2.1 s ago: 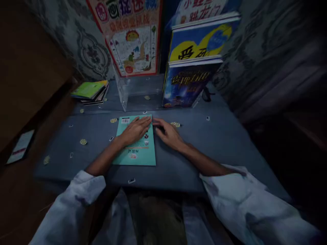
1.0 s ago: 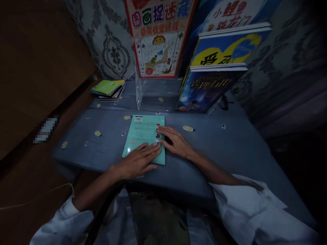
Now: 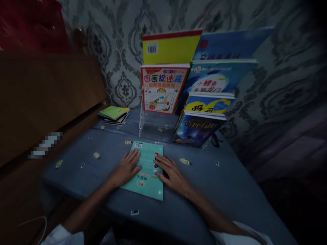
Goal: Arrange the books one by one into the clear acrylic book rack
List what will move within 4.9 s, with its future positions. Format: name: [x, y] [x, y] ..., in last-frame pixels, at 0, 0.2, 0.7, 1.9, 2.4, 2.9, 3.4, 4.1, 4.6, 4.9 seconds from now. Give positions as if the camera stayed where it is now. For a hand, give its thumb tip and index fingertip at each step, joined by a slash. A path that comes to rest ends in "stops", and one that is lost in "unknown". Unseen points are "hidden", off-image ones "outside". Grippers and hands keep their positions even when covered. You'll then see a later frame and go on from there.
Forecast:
teal Journey to the West book: [145, 167] [146, 169] [145, 181] [156, 165] [151, 163] [152, 175] [153, 175] [153, 162] [154, 145] [163, 82]
left hand: [140, 166]/[141, 153] [138, 177]/[140, 160] [138, 215]/[137, 180] [124, 154]/[139, 147] [130, 164]/[136, 149] [136, 183]/[137, 156] [136, 187]/[136, 150] [135, 156]/[137, 146] [140, 127]/[140, 128] [147, 66]/[145, 74]
right hand: [156, 172]/[151, 161] [156, 174]/[150, 165] [160, 214]/[151, 188] [170, 163]/[168, 166] [168, 161]/[163, 161] [169, 172]/[164, 168] unknown

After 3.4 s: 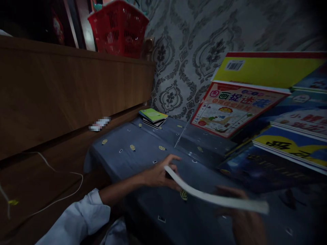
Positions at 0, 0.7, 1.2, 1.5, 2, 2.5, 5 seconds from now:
teal Journey to the West book: [207, 197] [209, 184] [218, 166] [258, 104] [261, 98] [244, 102] [230, 109]
left hand: [186, 199]/[185, 161] [192, 168]/[186, 158] [207, 142]/[196, 141] [249, 83]/[229, 88] [247, 80]/[232, 83] [235, 82]/[225, 88] [205, 104]/[204, 100]

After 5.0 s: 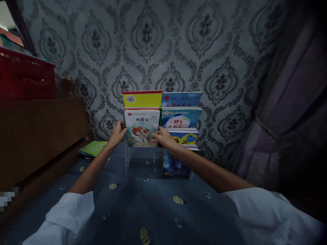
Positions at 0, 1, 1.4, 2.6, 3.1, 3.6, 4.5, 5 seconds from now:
left hand: [127, 129]/[126, 125] [128, 120]/[129, 120] [129, 111]/[129, 113] [126, 102]/[134, 108] [148, 106]/[145, 105] [152, 111]/[148, 108] [161, 113]/[161, 108] [157, 112]/[157, 108]
right hand: [150, 135]/[151, 129] [148, 143]/[154, 134] [148, 146]/[156, 134] [150, 145]/[156, 135] [151, 146]/[157, 136] [150, 147]/[157, 135] [152, 147]/[157, 135] [151, 142]/[158, 132]

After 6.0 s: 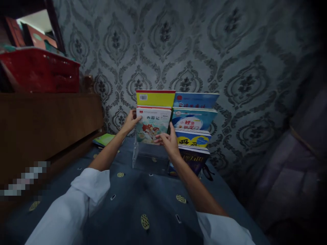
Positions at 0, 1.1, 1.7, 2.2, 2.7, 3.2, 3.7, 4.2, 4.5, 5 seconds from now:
lime green book with guitar boy cover: [105, 140] [107, 138] [106, 141] [106, 145] [105, 151] [102, 166] [104, 180] [113, 198] [120, 198] [133, 202]
left hand: [142, 117]/[138, 112] [110, 146]/[109, 144] [111, 148]/[110, 146] [110, 154]/[110, 151] [107, 163]/[109, 158] [101, 183]/[103, 176] [101, 207]/[106, 196] [94, 237]/[108, 225] [97, 235]/[110, 228] [116, 230]/[125, 223]
right hand: [160, 134]/[170, 123] [128, 185]/[128, 187] [127, 187]/[128, 187] [125, 188]/[127, 187] [124, 188]/[126, 187] [125, 188]/[125, 188] [125, 193]/[123, 190] [127, 214]/[123, 205] [132, 222]/[125, 214] [144, 235]/[134, 223]

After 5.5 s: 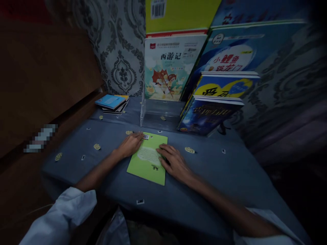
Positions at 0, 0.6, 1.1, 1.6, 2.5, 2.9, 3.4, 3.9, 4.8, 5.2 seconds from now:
left hand: [143, 140]/[145, 135] [145, 136]/[147, 133] [156, 143]/[159, 138] [165, 153]/[170, 148] [169, 200]/[172, 174] [148, 178]/[148, 154] [147, 150]/[145, 137] [147, 145]/[146, 135] [145, 141]/[145, 134] [146, 145]/[146, 137]
right hand: [160, 156]/[154, 149] [164, 146]/[160, 138] [165, 146]/[161, 139] [170, 143]/[164, 134] [164, 149]/[163, 141] [163, 150]/[161, 142] [154, 161]/[151, 151] [150, 171]/[141, 160] [150, 150]/[146, 138] [153, 173]/[148, 155]

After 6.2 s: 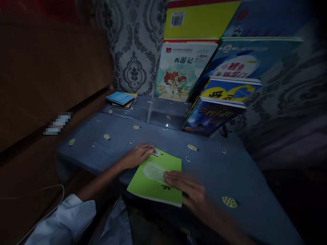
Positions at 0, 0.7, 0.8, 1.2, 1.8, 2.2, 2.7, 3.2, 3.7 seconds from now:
lime green book with guitar boy cover: [157, 176] [169, 144] [168, 146] [166, 148] stops
left hand: [152, 150]/[156, 150] [153, 143]/[153, 134] [152, 144]/[152, 135] [151, 144]/[152, 137] [155, 135]/[158, 131] [160, 135]/[163, 132] [170, 137]/[177, 135] stops
right hand: [173, 189]/[163, 179] [179, 143]/[175, 141] [176, 143]/[174, 142] [177, 150]/[177, 144] [176, 149]/[172, 142] [176, 149]/[172, 141] [176, 149]/[172, 141] [176, 144]/[173, 137] [178, 145]/[174, 138]

